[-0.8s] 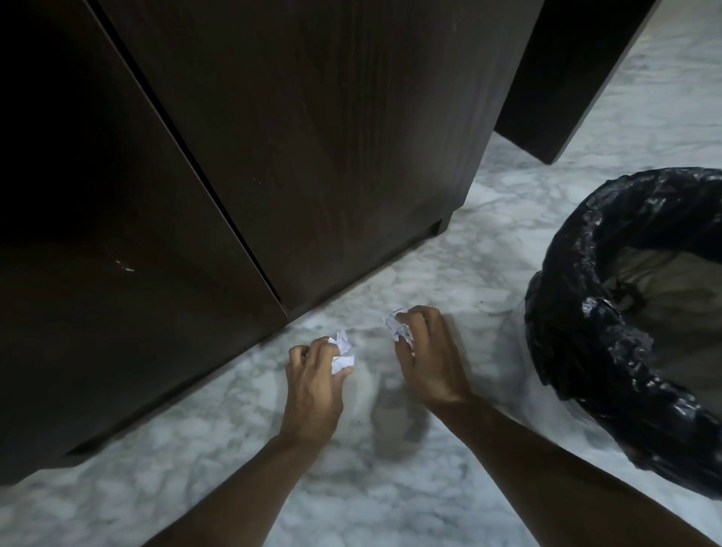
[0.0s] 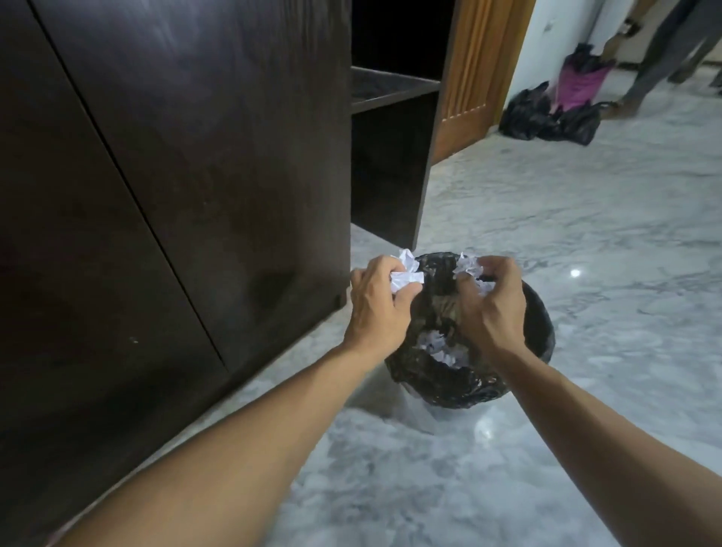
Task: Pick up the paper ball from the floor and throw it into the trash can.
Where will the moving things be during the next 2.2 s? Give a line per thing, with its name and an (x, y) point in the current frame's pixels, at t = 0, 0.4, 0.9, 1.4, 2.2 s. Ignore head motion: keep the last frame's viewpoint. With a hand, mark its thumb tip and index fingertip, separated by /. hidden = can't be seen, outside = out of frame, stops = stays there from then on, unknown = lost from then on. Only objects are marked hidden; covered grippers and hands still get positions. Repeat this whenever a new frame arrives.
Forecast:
trash can with black liner: (465, 342) (465, 342) (449, 335) (431, 278) (413, 256)
left hand: (414, 282)/(402, 271) (443, 299)/(447, 278) (457, 359)/(397, 292) (417, 286)/(384, 254) (394, 267)/(364, 231)
right hand: (462, 270)/(476, 264) (512, 294)/(513, 297) (484, 375)/(518, 325) (446, 292)/(480, 287) (436, 276)/(462, 247)

